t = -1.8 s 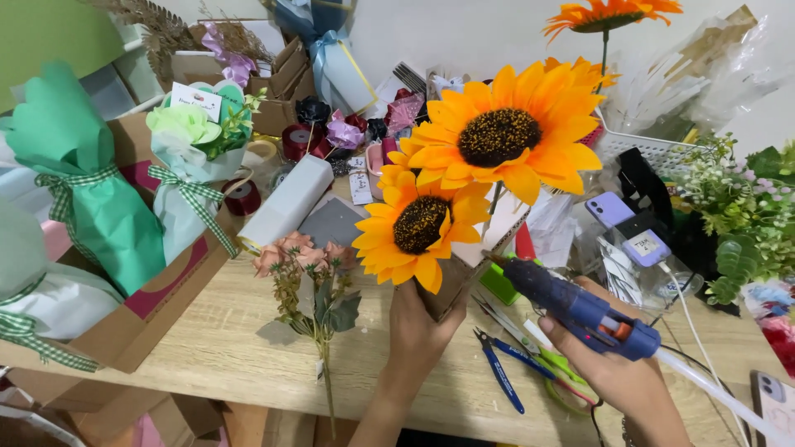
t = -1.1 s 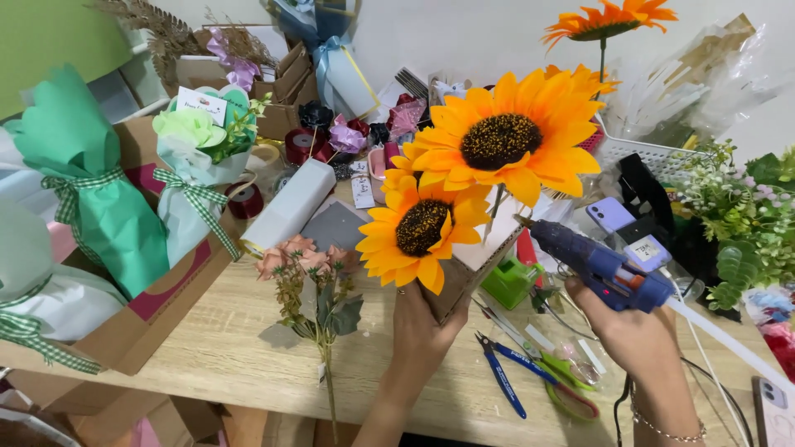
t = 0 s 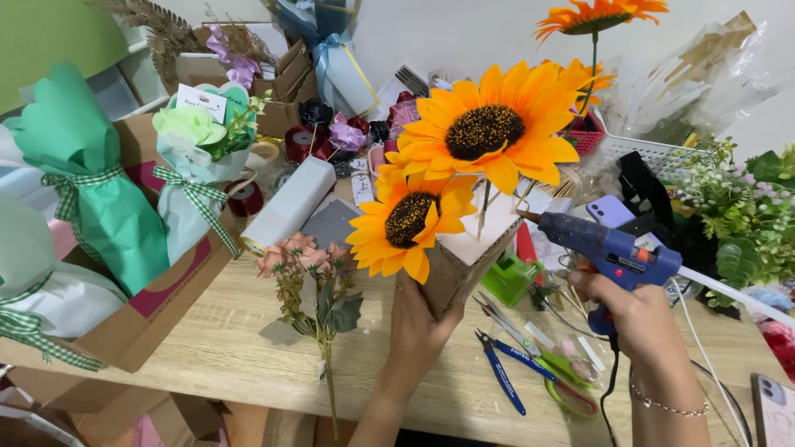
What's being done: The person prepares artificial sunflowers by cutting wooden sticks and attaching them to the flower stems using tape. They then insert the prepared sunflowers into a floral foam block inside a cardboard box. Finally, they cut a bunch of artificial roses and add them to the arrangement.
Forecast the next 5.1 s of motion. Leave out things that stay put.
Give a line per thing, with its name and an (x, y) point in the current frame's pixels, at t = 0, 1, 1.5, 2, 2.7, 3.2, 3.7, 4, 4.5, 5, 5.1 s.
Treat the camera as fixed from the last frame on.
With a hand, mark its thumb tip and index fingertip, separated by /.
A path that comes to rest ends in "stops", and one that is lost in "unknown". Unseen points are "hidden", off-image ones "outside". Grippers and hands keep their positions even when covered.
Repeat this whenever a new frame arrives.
blue hot glue gun: (615, 255) (633, 296) (632, 294) (603, 318) (687, 397) (669, 367) stops
cardboard box with sunflowers: (462, 252) (508, 267) (497, 263) (456, 256) (454, 256) (455, 256) (467, 269) (463, 267) (458, 286) (459, 281) (459, 279)
left hand: (465, 299)/(407, 250) (477, 306)/(446, 267) (466, 314)/(454, 272) (470, 303)/(439, 303) (468, 319)/(380, 284) (461, 320)/(390, 270) (497, 334)/(425, 298) (496, 369)/(476, 336) (378, 252)/(374, 221) (457, 276)/(406, 219) (460, 278)/(407, 223)
right hand: (579, 279)/(579, 272) (620, 273)/(646, 293) (584, 292)/(613, 256) (579, 329)/(602, 313) (689, 418)/(674, 390) (679, 379)/(680, 391) (526, 346)/(556, 297) (484, 293)/(512, 280) (532, 287)/(535, 247) (517, 191)/(518, 180) (518, 186)/(519, 175)

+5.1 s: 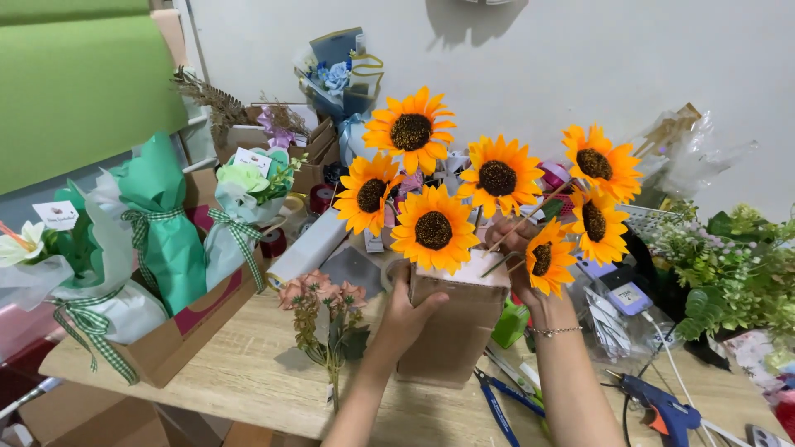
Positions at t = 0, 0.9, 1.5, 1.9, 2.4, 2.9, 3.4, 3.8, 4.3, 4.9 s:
blue wire cutters: (502, 399) (502, 399) (502, 399) (508, 395) (414, 416) (369, 367) (345, 372) stops
left hand: (455, 299)/(413, 259) (441, 313)/(402, 265) (345, 388)/(321, 384) (327, 393)/(325, 397) (329, 413)/(320, 401) (334, 417)/(329, 401) (325, 409)/(322, 394) (325, 394)/(324, 375) (311, 382)/(321, 384) (315, 376)/(326, 382)
right hand: (503, 230)/(504, 221) (512, 222)/(498, 221) (491, 417)/(508, 379) (511, 415)/(516, 385) (427, 438)/(408, 403) (352, 377)/(356, 368) (327, 377)/(336, 383) (331, 363)/(341, 372) (328, 373)/(339, 389) (334, 362)/(339, 370)

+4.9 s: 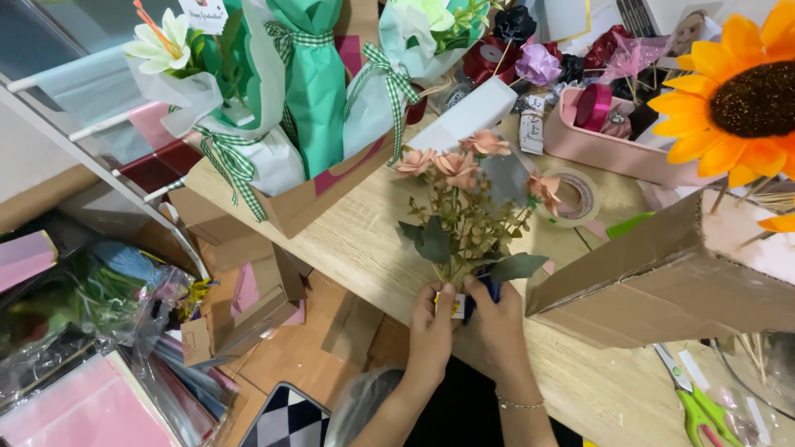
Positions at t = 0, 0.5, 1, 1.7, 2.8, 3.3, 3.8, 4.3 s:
blue wire cutters: (482, 289) (488, 315) (486, 319) (471, 307) (465, 305) (465, 306) (464, 296) (480, 296)
bunch of pink artificial roses: (462, 217) (449, 212) (453, 210) (463, 210) (462, 211) (459, 210) (445, 209) (421, 202)
left hand: (447, 286)/(455, 294) (436, 280)/(439, 289) (441, 281)/(439, 293) (447, 285)/(450, 294) (447, 284)/(448, 296) (446, 285)/(445, 295) (445, 280)/(440, 291) (419, 280)/(437, 275)
right hand: (469, 277)/(471, 286) (477, 320)/(466, 304) (473, 326)/(467, 313) (470, 318)/(465, 304) (462, 313)/(460, 306) (462, 317)/(467, 312) (460, 311)/(469, 306) (468, 304)/(466, 277)

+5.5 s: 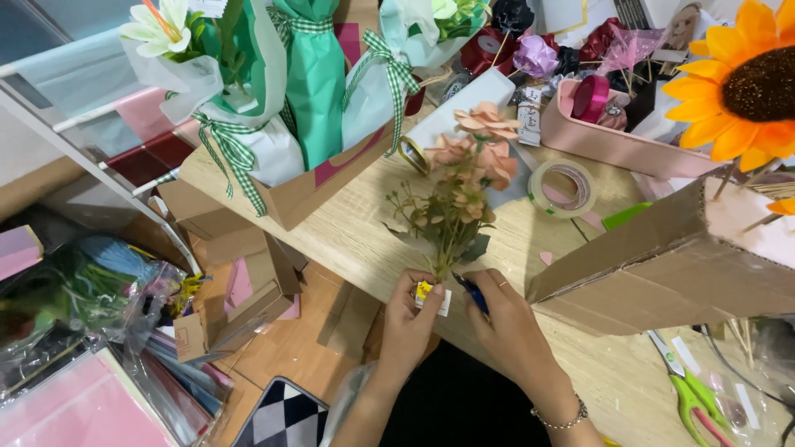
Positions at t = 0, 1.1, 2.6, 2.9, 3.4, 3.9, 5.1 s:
blue wire cutters: (472, 293) (483, 282) (454, 296) (458, 295) (453, 292) (456, 291) (481, 298)
bunch of pink artificial roses: (456, 199) (457, 211) (446, 201) (449, 201) (447, 202) (428, 209) (401, 211)
left hand: (440, 286)/(436, 287) (436, 278)/(435, 287) (434, 275)/(424, 282) (435, 274)/(428, 279) (434, 274)/(424, 280) (438, 279)/(434, 283) (390, 274)/(387, 284)
right hand: (467, 299)/(462, 283) (455, 277)/(462, 277) (451, 301)/(458, 303) (450, 301)/(455, 303) (445, 296)/(452, 300) (452, 306)/(454, 301) (477, 313)/(481, 313)

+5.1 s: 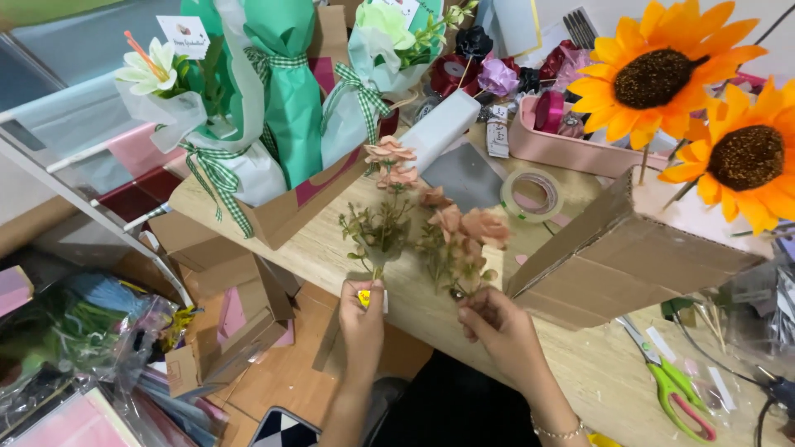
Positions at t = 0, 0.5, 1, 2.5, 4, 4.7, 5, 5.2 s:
cardboard box with sunflowers: (634, 248) (634, 248) (634, 248) (634, 248) (634, 248) (622, 243) (608, 237) (609, 236)
blue wire cutters: (462, 298) (521, 326) stops
bunch of pink artificial roses: (383, 221) (418, 218) (408, 216) stops
single pink rose sprig: (475, 246) (522, 263) (519, 287) (576, 353) (728, 306) outside outside outside
left hand: (377, 282)/(374, 292) (425, 287)/(407, 258) (529, 333)/(523, 334) (595, 383)/(587, 370) (664, 331)/(691, 328) (679, 251)/(592, 140) (666, 239)/(631, 173) (670, 239)/(629, 175)
right hand: (461, 313)/(464, 313) (510, 338)/(511, 344) (521, 354)/(519, 353) (542, 373)/(536, 361) (618, 338)/(627, 329) (724, 222)/(733, 220) (704, 218)/(709, 218) (707, 215)/(712, 215)

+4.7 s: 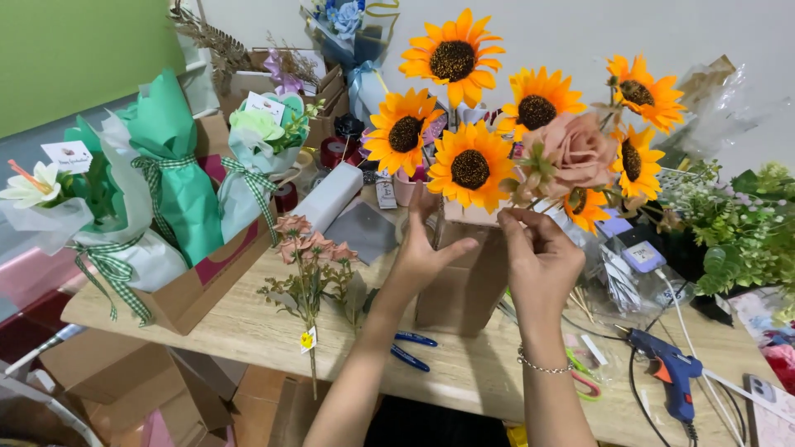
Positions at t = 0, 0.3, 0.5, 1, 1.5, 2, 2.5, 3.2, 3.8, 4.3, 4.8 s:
single pink rose sprig: (565, 161) (559, 158) (565, 158) (563, 148) (555, 149) (557, 149) (541, 168) (541, 176) (524, 205) stops
left hand: (481, 244)/(416, 182) (482, 240)/(454, 199) (482, 238)/(454, 201) (484, 235)/(453, 197) (484, 235)/(449, 198) (483, 235)/(450, 199) (482, 234)/(445, 197) (482, 241)/(452, 201) (485, 237)/(451, 196) (499, 238)/(478, 227) (493, 229)/(502, 224)
right hand: (506, 218)/(509, 216) (500, 219)/(503, 218) (500, 217)/(503, 216) (503, 217)/(506, 216) (497, 223)/(498, 222) (510, 211)/(511, 204) (497, 219)/(500, 217) (526, 206)/(528, 227) (506, 223)/(509, 259) (507, 224)/(511, 249) (510, 230)/(513, 264)

